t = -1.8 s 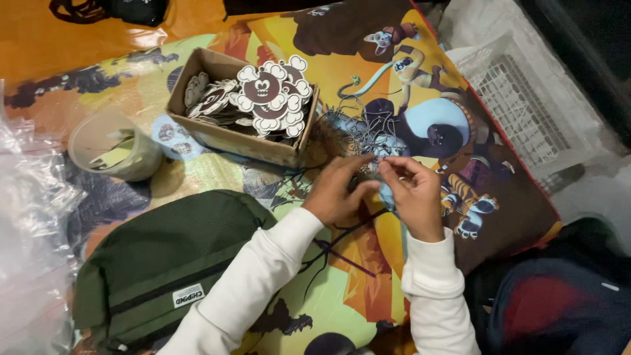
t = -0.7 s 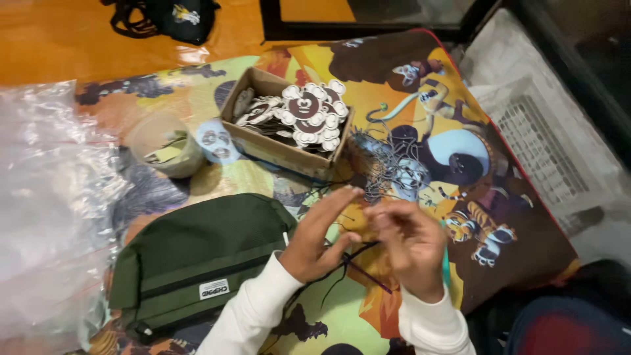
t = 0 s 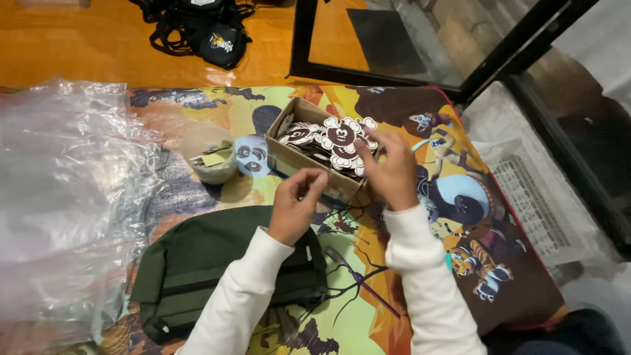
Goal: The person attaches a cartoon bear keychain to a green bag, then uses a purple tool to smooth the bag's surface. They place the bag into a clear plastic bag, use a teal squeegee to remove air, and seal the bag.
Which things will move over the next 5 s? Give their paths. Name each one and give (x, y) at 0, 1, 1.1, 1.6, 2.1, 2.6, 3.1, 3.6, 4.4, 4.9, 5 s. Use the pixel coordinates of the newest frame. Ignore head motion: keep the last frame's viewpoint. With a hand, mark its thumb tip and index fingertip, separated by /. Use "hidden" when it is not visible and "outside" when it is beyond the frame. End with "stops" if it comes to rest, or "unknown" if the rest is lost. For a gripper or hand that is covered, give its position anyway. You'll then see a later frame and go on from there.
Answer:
cartoon skull-and-bones tag: hidden (328, 149) (302, 191) (238, 227) (245, 224) (233, 219) (221, 211) (250, 227) (257, 230) stops
thin silver ball chain: (323, 174) hidden hidden hidden (255, 228) (264, 229) (306, 234) hidden hidden hidden hidden
left hand: (327, 176)/(331, 174) (312, 181)/(313, 173) (307, 201)/(305, 192) (246, 231)/(245, 226) (247, 233)/(249, 224) (223, 230)/(197, 208) (222, 226)/(211, 209) (248, 240)/(245, 224) (253, 242)/(254, 229) stops
right hand: (356, 139)/(364, 133) (336, 154)/(342, 151) (314, 196)/(321, 188) (242, 231)/(243, 219) (260, 224)/(257, 222) (310, 210)/(327, 192) (336, 213)/(329, 217) (256, 233)/(257, 223) (263, 228)/(265, 226) (259, 232)/(259, 224) (261, 231)/(261, 223)

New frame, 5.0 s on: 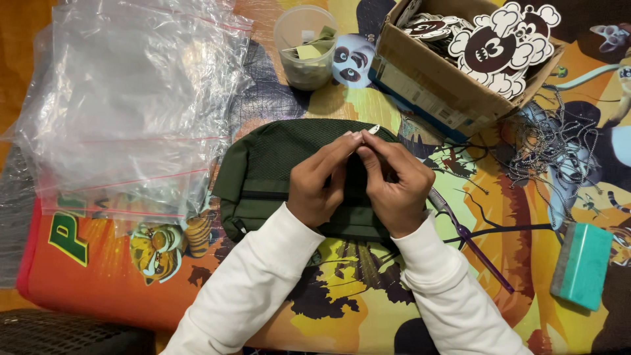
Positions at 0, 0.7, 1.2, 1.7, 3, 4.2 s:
cartoon skull-and-bones tag: (361, 138) (338, 129) (323, 125) (308, 118) (303, 138) (288, 153)
thin silver ball chain: hidden (359, 139) (357, 137) (353, 133) (345, 154) (341, 161)
left hand: (347, 158)/(361, 138) (328, 150)/(346, 128) (322, 141)/(337, 125) (308, 135)/(320, 118) (334, 154)/(339, 148) (340, 161)/(345, 157)
right hand: (362, 144)/(364, 133) (378, 142)/(373, 138) (381, 136)/(375, 133) (394, 134)/(390, 132) (344, 165)/(354, 137) (348, 159)/(342, 156)

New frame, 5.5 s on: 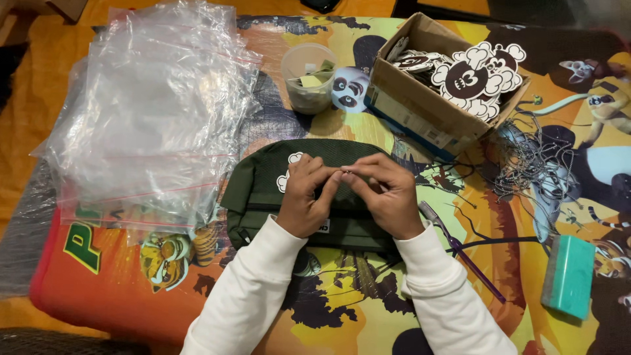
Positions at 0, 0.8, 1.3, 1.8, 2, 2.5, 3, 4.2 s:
cartoon skull-and-bones tag: (296, 173) (384, 233) (439, 270) (423, 256) (423, 255) (419, 259) (409, 250) (409, 251)
thin silver ball chain: (343, 171) (381, 192) (403, 205) (392, 206) (390, 204) hidden hidden (393, 194)
left hand: (340, 174)/(346, 178) (399, 214)/(395, 187) (392, 200)/(388, 191) (384, 187)/(378, 187) (387, 193)/(379, 191) (386, 184)/(375, 185) (378, 176)/(381, 181) (389, 199)/(389, 197)
right hand: (344, 175)/(342, 168) (433, 234)/(432, 230) (405, 204)/(406, 204) (395, 200)/(395, 177) (392, 207)/(392, 203) (388, 199)/(392, 182) (393, 189)/(392, 187) (401, 189)/(400, 187)

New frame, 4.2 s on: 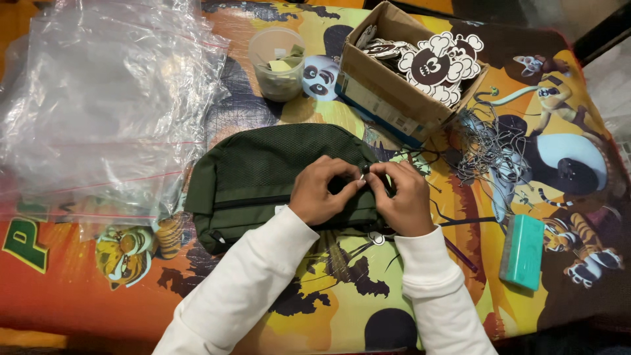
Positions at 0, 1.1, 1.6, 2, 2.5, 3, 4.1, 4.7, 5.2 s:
cartoon skull-and-bones tag: (379, 233) (379, 233) (385, 230) (360, 189) (329, 136) (321, 142) (341, 151) (305, 147) (313, 158)
thin silver ball chain: (363, 177) (365, 183) (381, 183) (376, 171) (358, 163) hidden hidden (341, 163) hidden
left hand: (359, 183)/(359, 180) (358, 175)/(360, 168) (354, 174)/(352, 173) (349, 172)/(347, 173) (348, 165)/(353, 164) (345, 164)/(346, 162) (349, 166)/(351, 173) (342, 153)/(339, 144) (320, 174)/(313, 164)
right hand: (371, 173)/(369, 171) (372, 178)/(371, 173) (383, 188)/(379, 174) (391, 168)/(390, 169) (359, 148)/(354, 145) (344, 169)/(344, 149) (340, 185)/(342, 179) (347, 175)/(349, 171) (337, 183)/(332, 185)

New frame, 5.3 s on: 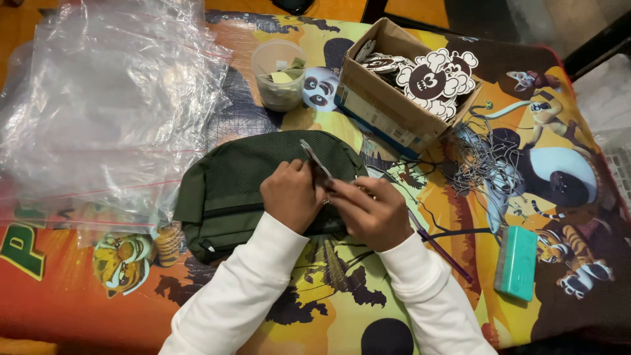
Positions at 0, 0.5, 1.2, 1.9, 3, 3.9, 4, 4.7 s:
cartoon skull-and-bones tag: (317, 163) (337, 155) (364, 161) (353, 157) (362, 173) (367, 192) (366, 192) (378, 184)
thin silver ball chain: hidden hidden (339, 174) (341, 172) (346, 180) (355, 170) (355, 170) (356, 181)
left hand: (317, 178)/(310, 175) (327, 166)/(333, 159) (334, 177)/(342, 165) (337, 178)/(340, 142) (343, 181)/(341, 175) (349, 178)/(354, 172) (351, 181)/(355, 172) (340, 182)/(339, 180)
right hand: (334, 194)/(329, 199) (344, 181)/(349, 182) (343, 177)/(341, 175) (347, 175)/(344, 173) (355, 177)/(352, 178) (357, 179)/(359, 153) (357, 179)/(360, 151) (358, 189)/(359, 171)

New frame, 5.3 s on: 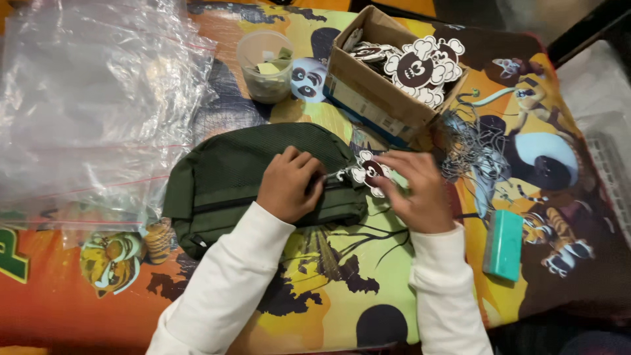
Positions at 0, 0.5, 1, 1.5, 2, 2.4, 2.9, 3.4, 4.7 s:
green zippered bag: (264, 184) (264, 184) (264, 184) (264, 184) (264, 184) (264, 184) (282, 209) (289, 209) (288, 211)
cartoon skull-and-bones tag: (372, 173) (369, 187) stops
thin silver ball chain: (346, 172) (344, 192) (344, 192) (344, 192) (344, 192) (344, 192) (344, 192) (344, 192) hidden
purple toothbrush: (437, 245) (437, 249) (270, 263) (246, 223) (55, 282) outside (71, 290) (49, 295) (86, 272)
left hand: (321, 182)/(320, 175) (318, 230)/(300, 182) (294, 272)/(283, 235) (293, 268)/(283, 236) (288, 266)/(282, 240) (288, 270)/(282, 240) (217, 235)/(190, 224) (199, 231)/(200, 230) (200, 233)/(204, 229)
right hand: (373, 179)/(373, 162) (453, 267)/(457, 259) (352, 250)/(336, 228) (343, 213)/(333, 189) (275, 208)/(256, 197) (261, 218)/(237, 212) (275, 207)/(266, 204) (268, 204)/(262, 198) (283, 189)/(277, 180)

